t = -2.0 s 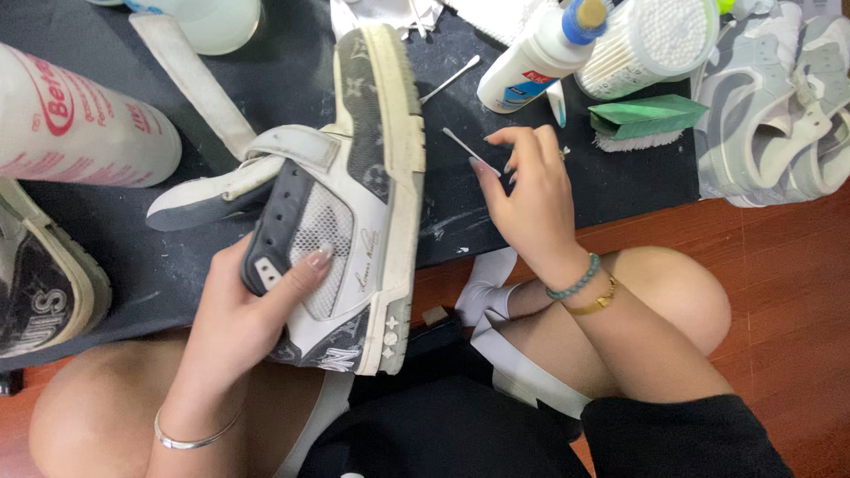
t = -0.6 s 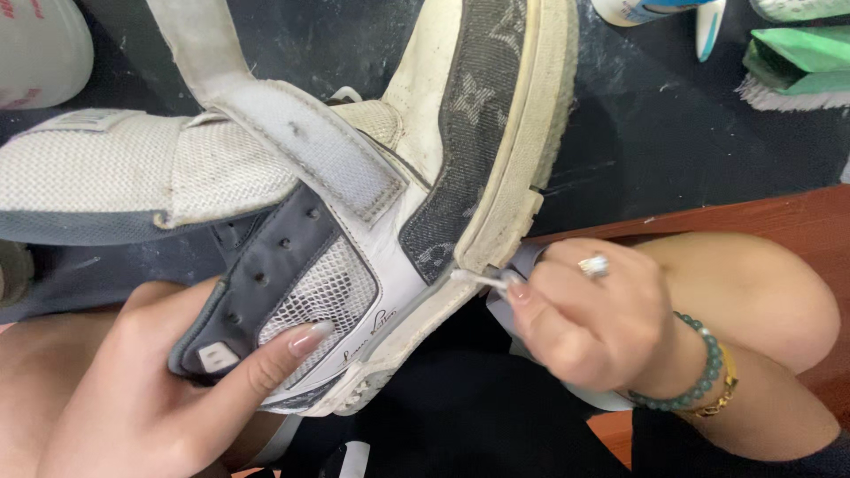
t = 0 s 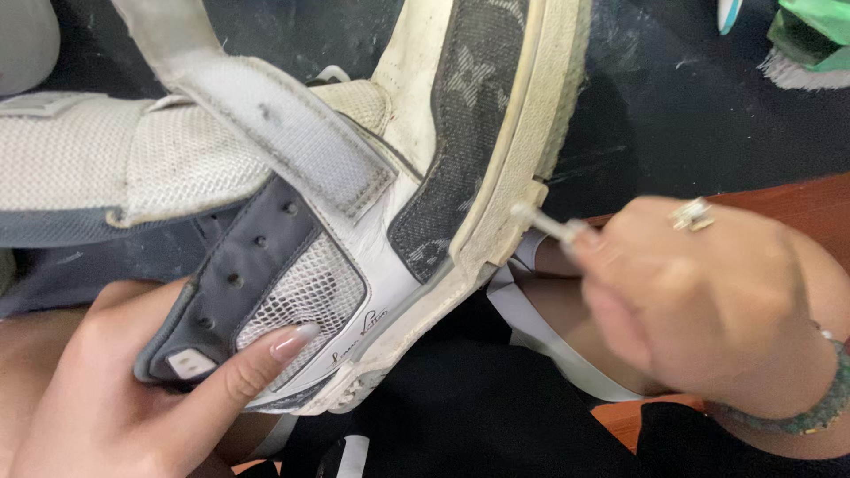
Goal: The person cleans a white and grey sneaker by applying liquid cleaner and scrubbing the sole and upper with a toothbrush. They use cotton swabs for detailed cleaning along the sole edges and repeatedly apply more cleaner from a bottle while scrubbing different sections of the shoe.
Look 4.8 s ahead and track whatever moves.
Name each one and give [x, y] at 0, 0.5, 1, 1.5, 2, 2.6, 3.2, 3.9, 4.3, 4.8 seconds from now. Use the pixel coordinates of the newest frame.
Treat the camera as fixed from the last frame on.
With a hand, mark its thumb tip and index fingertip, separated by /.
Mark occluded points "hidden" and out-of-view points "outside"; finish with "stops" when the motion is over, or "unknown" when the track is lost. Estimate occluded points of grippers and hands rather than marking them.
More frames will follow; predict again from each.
white and grey sneaker: [372, 212] [373, 215] [374, 221] [372, 224] [374, 226] [365, 218] [355, 205] [374, 226] [384, 213] [376, 218]
white cotton swab: [551, 227] [556, 227] [543, 240] [527, 255] [533, 235] [519, 260] [496, 259] [595, 312] [590, 312] [606, 312]
left hand: [291, 360]/[287, 345] [289, 357]/[281, 342] [293, 361]/[285, 350] [292, 370]/[294, 333] [295, 369]/[299, 330] [291, 362]/[292, 319] [278, 392]/[279, 322] [298, 372]/[297, 354] [297, 364]/[284, 348] [297, 367]/[289, 343]
right hand: [582, 261]/[598, 240] [590, 259]/[605, 221] [562, 238]/[576, 216] [549, 254]/[553, 247] [557, 241]/[569, 240] [563, 256]/[545, 247] [561, 254]/[543, 256] [549, 296]/[543, 265] [512, 283]/[527, 255] [537, 278]/[551, 270]

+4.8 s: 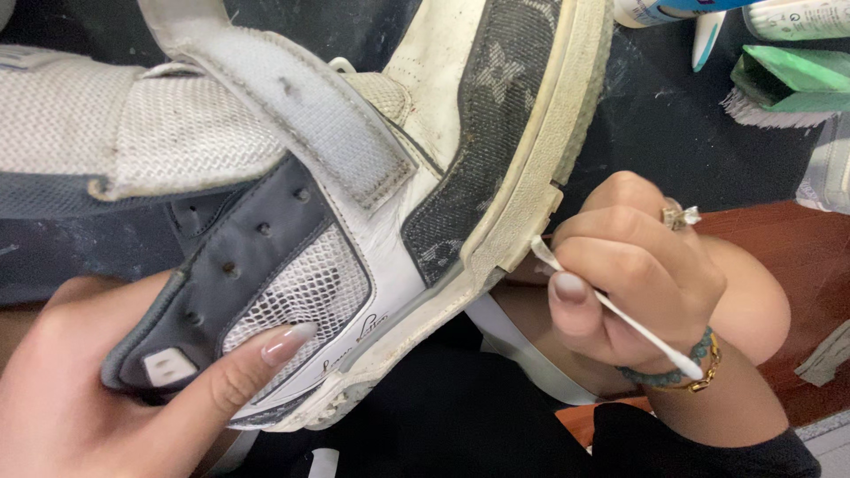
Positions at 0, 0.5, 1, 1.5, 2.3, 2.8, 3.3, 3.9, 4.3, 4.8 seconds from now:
white and grey sneaker: [376, 206] [370, 207] [366, 205] [356, 200] [353, 193] [353, 181] [365, 192] [374, 187] stops
white cotton swab: [611, 305] [594, 324] [601, 307] [627, 300] [581, 314] [597, 308] [614, 298] [637, 307] [639, 305] [663, 289]
left hand: [283, 357]/[274, 331] [280, 365]/[282, 314] [261, 363]/[273, 311] [253, 356]/[262, 293] [251, 341]/[261, 282] [249, 333]/[261, 276] [290, 306]/[213, 238] [447, 305]/[357, 210] [448, 306]/[338, 214] [443, 303]/[308, 219]
right hand: [546, 270]/[556, 264] [535, 273]/[541, 263] [541, 270]/[547, 256] [573, 262]/[575, 243] [503, 268]/[516, 254] [517, 263]/[530, 245] [531, 257]/[533, 244] [534, 274]/[527, 262] [534, 280]/[528, 268] [537, 272]/[527, 272]

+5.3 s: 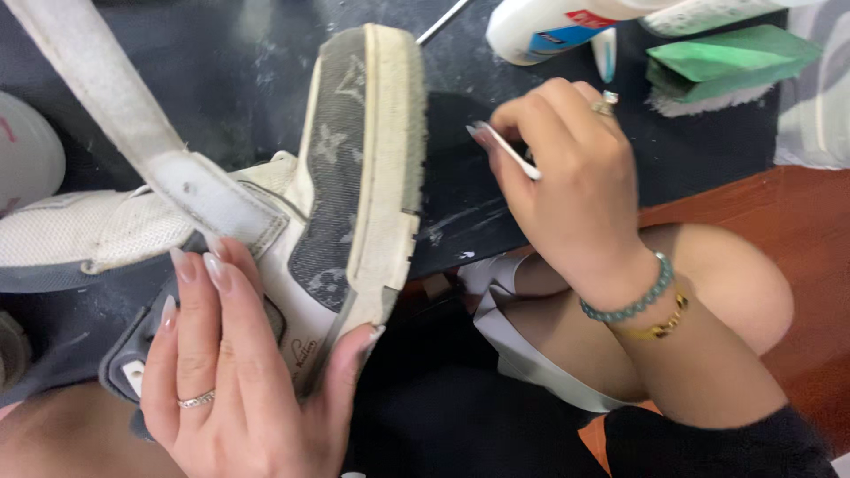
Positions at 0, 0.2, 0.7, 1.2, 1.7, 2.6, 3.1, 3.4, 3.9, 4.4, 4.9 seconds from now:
white and grey sneaker: [286, 239] [277, 248] [284, 255] [277, 258] [274, 259] [293, 258] [296, 258] [299, 259] [300, 258] [290, 253] [286, 256]
white cotton swab: [507, 149] [496, 127] [488, 82] stops
teal and white toothbrush: [604, 53] [604, 53] [602, 57] outside [585, 181] [528, 305] [533, 280] [528, 275] [516, 262] [516, 267] [512, 282]
left hand: [359, 317]/[220, 271] [354, 320]/[211, 272] [361, 315]/[219, 261] [357, 315]/[219, 258] [358, 315]/[228, 265] [374, 319]/[251, 267] [377, 320]/[256, 271] [377, 324]/[250, 275] [377, 329]/[265, 275] [376, 320]/[256, 269] [369, 320]/[247, 267]
right hand: [487, 140]/[506, 136] [529, 125]/[520, 110] [594, 62]/[621, 49] outside/[830, 64] [606, 248]/[574, 243] [540, 302]/[532, 271] [525, 282]/[519, 252] [528, 284]/[522, 249] [522, 278]/[519, 239] [521, 292]/[520, 254] [521, 296]/[516, 260]

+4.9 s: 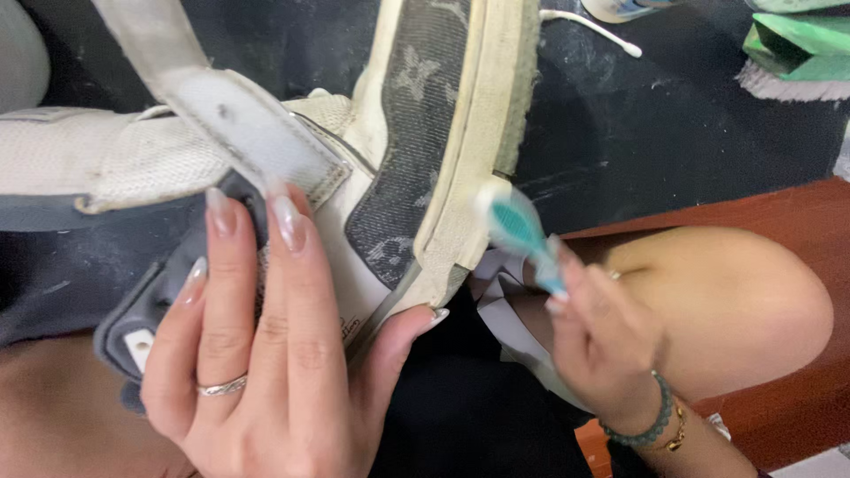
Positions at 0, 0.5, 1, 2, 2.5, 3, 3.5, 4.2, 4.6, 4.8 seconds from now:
white and grey sneaker: [332, 212] [339, 220] [345, 219] [344, 217] [341, 214] [334, 216] [335, 214] [350, 219] stops
white cotton swab: [594, 25] [594, 25] [594, 25] [594, 25] [594, 25] [594, 25] [586, 56] [680, 195] [632, 190] [623, 196]
teal and white toothbrush: [547, 272] [549, 296] [594, 280] [611, 252] [577, 311] [577, 147] [586, 149] stops
left hand: [420, 301]/[285, 219] [422, 296]/[284, 220] [416, 300]/[287, 228] [417, 304]/[294, 228] [398, 302]/[293, 215] [361, 289]/[279, 214] [361, 289]/[277, 216] [370, 300]/[297, 222] [374, 306]/[303, 234] [410, 318]/[304, 241]
right hand: [558, 289]/[563, 250] [560, 295]/[557, 263] [634, 290]/[618, 252] [633, 266]/[619, 222] [620, 302]/[605, 267] [614, 174]/[615, 125] [607, 73]/[629, 68] [574, 216]/[589, 203] [545, 205]/[587, 178] [549, 214]/[596, 182]

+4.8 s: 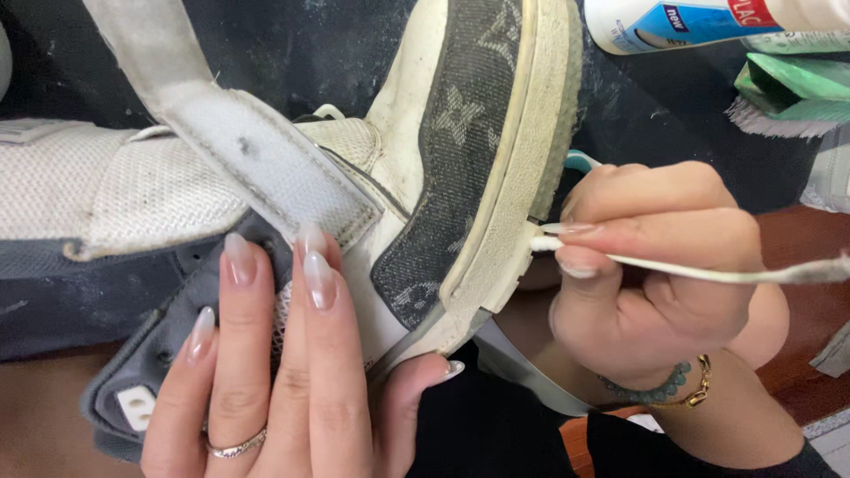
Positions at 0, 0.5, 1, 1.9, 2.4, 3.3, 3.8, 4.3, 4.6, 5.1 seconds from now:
white and grey sneaker: [356, 246] [346, 252] [350, 256] [352, 251] [359, 251] [355, 244] [343, 235] [346, 248] [339, 253] [329, 320]
white cotton swab: [691, 272] [677, 268] [690, 278] [700, 316] [691, 317] [677, 345] outside [587, 116] stops
white cleaner bottle with blue brush cap: [697, 20] [697, 20] [697, 20] [697, 20] [697, 20] [697, 20] [697, 20] [697, 20] [697, 20] [740, 120]
left hand: [412, 348]/[301, 269] [418, 352]/[295, 279] [423, 355]/[300, 282] [432, 361]/[312, 280] [439, 370]/[363, 286] [435, 367]/[361, 280] [434, 365]/[352, 279] [411, 378]/[332, 288] [417, 386]/[331, 304] [391, 443]/[316, 375]
right hand: [563, 245]/[612, 214] [557, 224]/[612, 193] [566, 237]/[622, 204] [564, 262]/[606, 247] [567, 267]/[601, 261] [551, 268]/[596, 265] [656, 254]/[696, 245] [663, 136]/[730, 150] [637, 63]/[762, 45] [638, 124]/outside

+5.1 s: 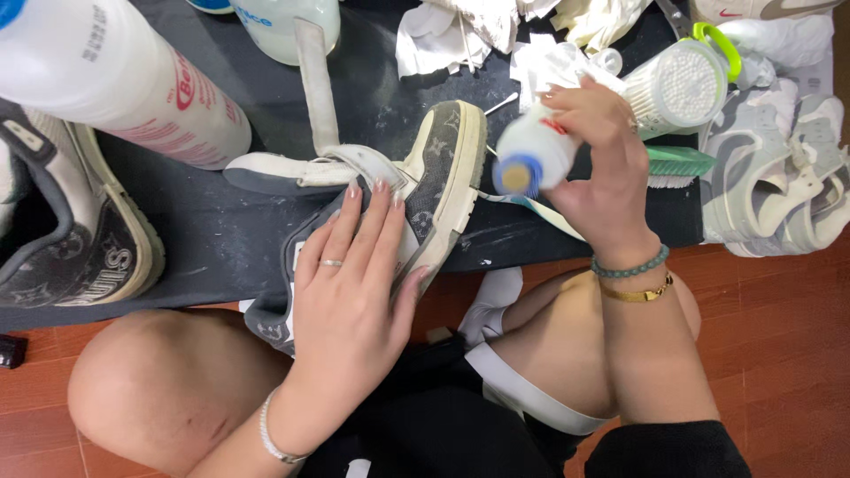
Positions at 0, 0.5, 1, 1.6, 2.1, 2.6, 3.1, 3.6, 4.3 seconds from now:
white and grey sneaker: [394, 219] [387, 283] [387, 283] [411, 245] [406, 242] [406, 234] stops
white cleaner bottle with blue brush cap: [545, 139] [600, 120] [575, 161] [562, 202] [602, 146] [604, 108] [638, 127] [593, 137] [598, 151]
left hand: [417, 268]/[395, 200] [507, 216]/[491, 90] [526, 218]/[530, 153] [438, 288]/[435, 143] [433, 281]/[434, 137] [435, 283]/[438, 135] [435, 280]/[429, 135] [435, 280]/[434, 138] [436, 284]/[435, 140]
right hand: [520, 150]/[557, 117] [526, 168]/[529, 163] [638, 202]/[729, 86] [625, 200]/[648, 179] [663, 131]/[669, 105] [706, 81]/[673, 68] [662, 116]/[626, 115] [549, 156]/[582, 129] [528, 228]/[534, 216]

